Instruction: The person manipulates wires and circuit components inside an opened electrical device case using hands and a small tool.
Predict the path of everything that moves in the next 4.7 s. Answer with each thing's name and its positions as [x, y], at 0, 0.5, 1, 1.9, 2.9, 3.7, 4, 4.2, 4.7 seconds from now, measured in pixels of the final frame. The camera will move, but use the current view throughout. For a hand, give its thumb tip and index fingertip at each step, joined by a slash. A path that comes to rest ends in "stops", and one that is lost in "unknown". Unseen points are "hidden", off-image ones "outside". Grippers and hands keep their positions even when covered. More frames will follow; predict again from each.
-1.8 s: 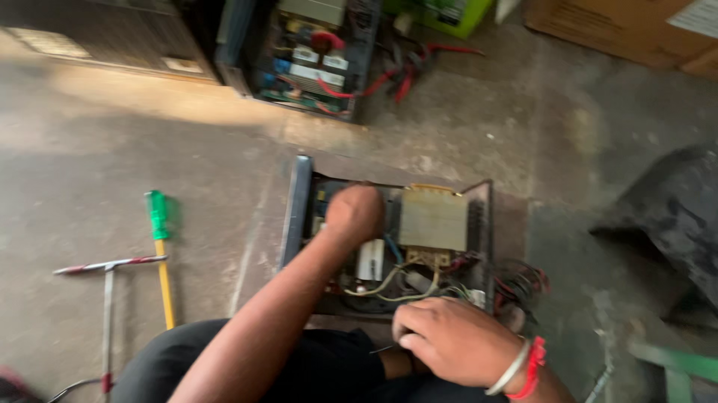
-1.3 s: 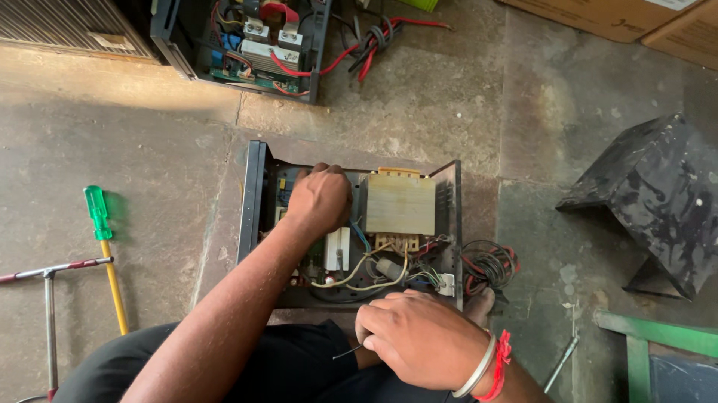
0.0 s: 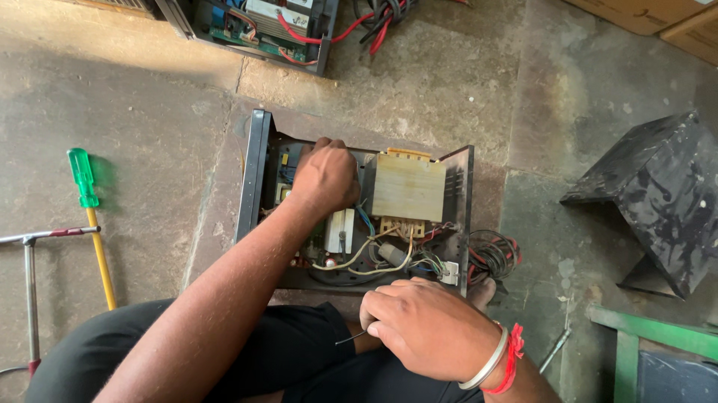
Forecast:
short thin wire: [350, 338] [350, 336] [350, 334] [351, 335] [350, 344] [348, 362] hidden hidden hidden
left hand: [348, 183]/[345, 178] [355, 184]/[345, 174] [355, 186]/[346, 173] [352, 171]/[353, 171] [352, 151]/[346, 143] [362, 131]/[359, 124] [348, 58]/[337, 45] [284, 144]/[274, 116] [232, 154]/[237, 117]
right hand: [375, 330]/[375, 324] [375, 328]/[376, 323] [376, 328]/[375, 319] [374, 329]/[378, 322] [377, 339]/[377, 334] [371, 349]/[378, 343] [371, 364]/[377, 348] [360, 362]/[374, 335] [365, 333]/[373, 324]

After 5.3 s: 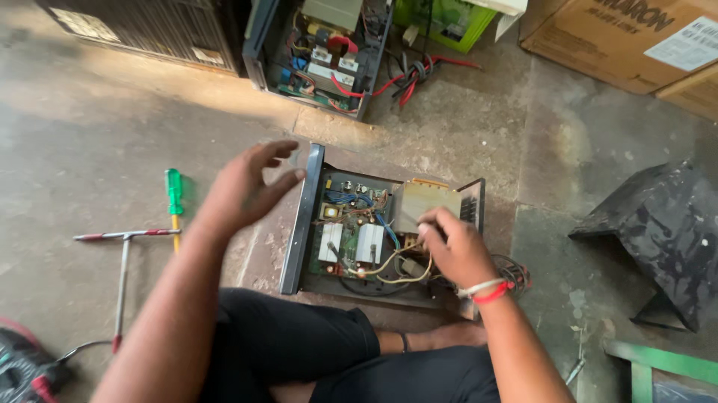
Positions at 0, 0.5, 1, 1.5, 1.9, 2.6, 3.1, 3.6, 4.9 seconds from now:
left hand: [300, 177]/[290, 146] [316, 234]/[277, 206] [320, 229]/[283, 202] [326, 233]/[288, 203] [331, 258]/[293, 243] [363, 267]/[360, 241] [343, 250]/[342, 236] [332, 223]/[332, 215] [364, 258]/[367, 252]
right hand: [423, 228]/[423, 221] [499, 216]/[499, 214] [494, 230]/[494, 228] [495, 229]/[496, 225] [490, 232]/[492, 229] [400, 258]/[400, 249] [381, 256]/[378, 240] [366, 251]/[369, 240] [385, 259]/[386, 251]

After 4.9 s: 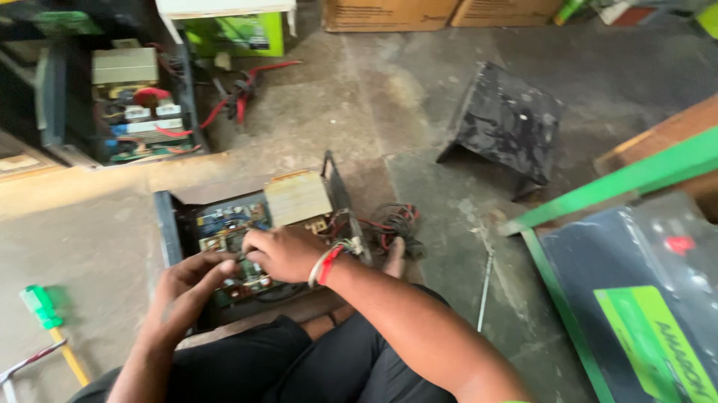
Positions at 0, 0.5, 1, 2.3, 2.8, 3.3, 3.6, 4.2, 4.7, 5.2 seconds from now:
left hand: [229, 265]/[237, 261] [120, 249]/[130, 248] [116, 255]/[125, 244] [195, 261]/[170, 280] [187, 239]/[169, 247] [167, 234]/[157, 235] [170, 241]/[161, 243] [170, 241]/[159, 242] [164, 241]/[151, 237] [336, 214]/[343, 202]
right hand: [250, 257]/[251, 251] [316, 186]/[313, 182] [347, 176]/[345, 174] [348, 213]/[360, 205] [345, 202]/[359, 201] [353, 192]/[354, 205] [351, 192]/[353, 205] stops

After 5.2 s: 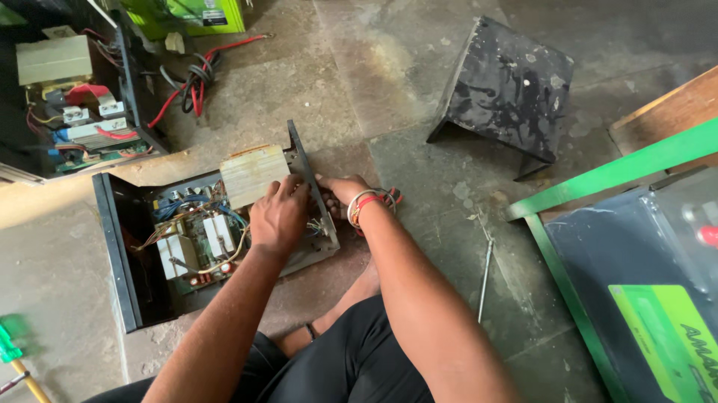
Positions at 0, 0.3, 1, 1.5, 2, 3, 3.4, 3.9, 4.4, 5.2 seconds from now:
right hand: [315, 176]/[320, 190] [315, 176]/[322, 187] [319, 178]/[326, 189] [325, 189]/[321, 187] [331, 193]/[334, 193] [319, 191]/[319, 194] [318, 191]/[316, 193] [321, 194]/[317, 188] [316, 195]/[313, 191] [315, 197]/[311, 191]

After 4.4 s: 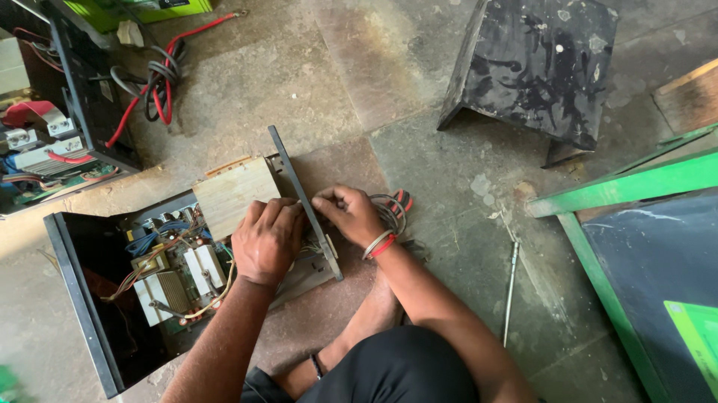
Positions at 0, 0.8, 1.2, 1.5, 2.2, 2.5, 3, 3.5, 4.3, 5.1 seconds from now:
small glass fuse: hidden hidden hidden hidden [311, 204] [313, 202] [316, 200] [288, 252] outside outside
red fuse holder cap: hidden hidden hidden hidden [320, 200] hidden hidden hidden outside outside
left hand: [301, 215]/[300, 208] [302, 215]/[299, 208] [301, 215]/[299, 209] [300, 214]/[298, 208] [299, 214]/[297, 208] [299, 217]/[297, 211] [297, 214]/[296, 210] [251, 282]/[247, 252] outside outside
right hand: [317, 203]/[314, 199] [316, 206]/[313, 199] [317, 206]/[311, 198] [318, 203]/[313, 195] [322, 202]/[318, 190] [333, 198]/[326, 191] [327, 197]/[324, 196] [305, 237]/[301, 240] outside outside

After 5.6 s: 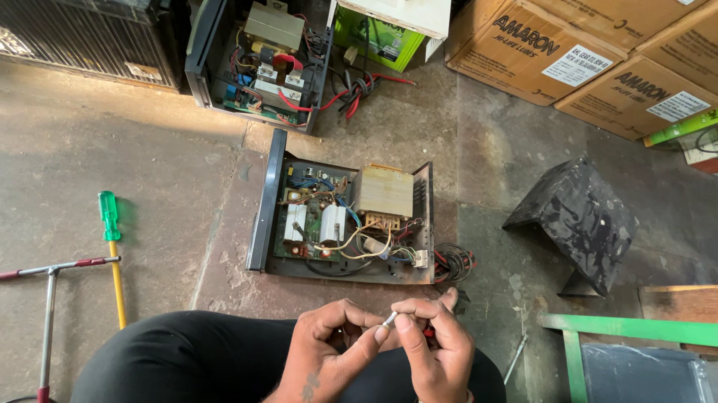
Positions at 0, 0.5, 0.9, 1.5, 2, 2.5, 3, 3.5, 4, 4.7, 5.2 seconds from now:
red fuse holder cap: [429, 331] [427, 327] [415, 290] [400, 313] [400, 306] [410, 303] [419, 309] [409, 316] [404, 318] [399, 323] [392, 325]
left hand: [382, 333]/[377, 334] [379, 332]/[374, 339] [374, 328]/[376, 332] [379, 335]/[376, 342] [377, 335]/[375, 341] [374, 334]/[373, 341] [362, 325]/[363, 337] [365, 333]/[369, 341] [373, 343]/[373, 352] [375, 339]/[369, 347] [374, 337]/[370, 344]
right hand: [401, 318]/[400, 310] [403, 314]/[400, 309] [422, 295]/[405, 278] [412, 313]/[397, 303] [412, 314]/[404, 300] [423, 306]/[410, 293] [437, 311]/[415, 306] [420, 322]/[408, 309] [417, 318]/[407, 309] [410, 324]/[398, 318] [402, 326]/[390, 317]

